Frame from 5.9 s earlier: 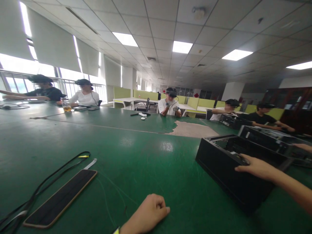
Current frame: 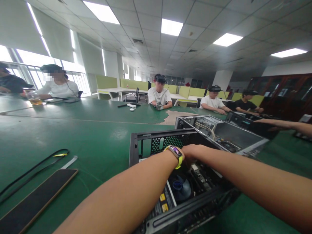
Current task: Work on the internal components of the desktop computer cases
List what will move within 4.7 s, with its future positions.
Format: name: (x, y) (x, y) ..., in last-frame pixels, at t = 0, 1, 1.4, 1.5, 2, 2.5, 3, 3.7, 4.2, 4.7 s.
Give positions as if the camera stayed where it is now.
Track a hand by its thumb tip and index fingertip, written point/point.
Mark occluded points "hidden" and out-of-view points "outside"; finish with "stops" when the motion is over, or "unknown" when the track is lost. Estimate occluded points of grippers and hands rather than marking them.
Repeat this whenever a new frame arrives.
black computer case with mesh panel: (183, 182) (187, 179) (191, 174) (193, 172) (145, 143) (145, 125) (152, 117) (152, 115) (149, 115) (149, 116)
right hand: (192, 175)/(191, 165) (188, 167)/(187, 162) (191, 222)/(190, 198) (188, 220)/(191, 200) (137, 148)/(146, 148) (136, 126)/(144, 126) (149, 120)/(155, 120) (147, 111)/(153, 116) (151, 117)/(158, 111) unknown

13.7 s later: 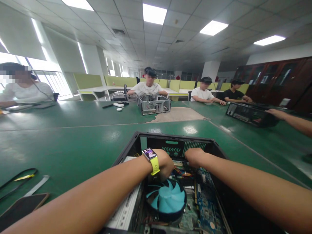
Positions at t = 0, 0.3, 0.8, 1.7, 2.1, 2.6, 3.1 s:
black computer case with teal fan: (175, 187) (174, 187) (173, 191) (180, 191) (177, 189) (182, 187) (172, 162)
left hand: (162, 178)/(163, 180) (161, 176)/(162, 176) (163, 165)/(160, 165) (162, 178)/(163, 180) (167, 167)/(169, 165) (168, 174)/(172, 168) (179, 147)/(173, 145)
right hand: (195, 166)/(191, 161) (176, 169)/(183, 168) (185, 157)/(186, 155) (210, 172)/(208, 172) (185, 170)/(182, 167) (175, 206)/(171, 195) (150, 187)/(154, 169)

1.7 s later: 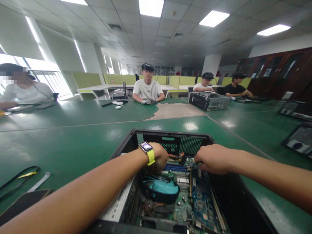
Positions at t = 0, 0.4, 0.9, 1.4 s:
black computer case with teal fan: (173, 185) (172, 184) (176, 182) (164, 158)
left hand: (156, 173)/(157, 176) (163, 163)/(164, 161) (163, 170)/(168, 164) (171, 143)/(166, 141)
right hand: (203, 166)/(201, 167) (180, 165)/(177, 162) (166, 200)/(163, 189) (143, 183)/(148, 165)

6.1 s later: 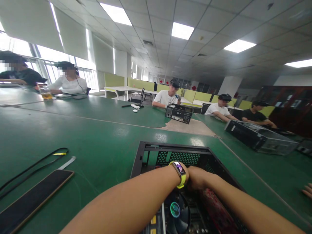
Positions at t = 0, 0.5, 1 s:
black computer case with mesh panel: (188, 192) (183, 184) hidden
left hand: (179, 187)/(183, 184) (179, 188)/(182, 185) (134, 142)/(125, 151)
right hand: (191, 191)/(186, 182) (194, 201)/(193, 198) unknown

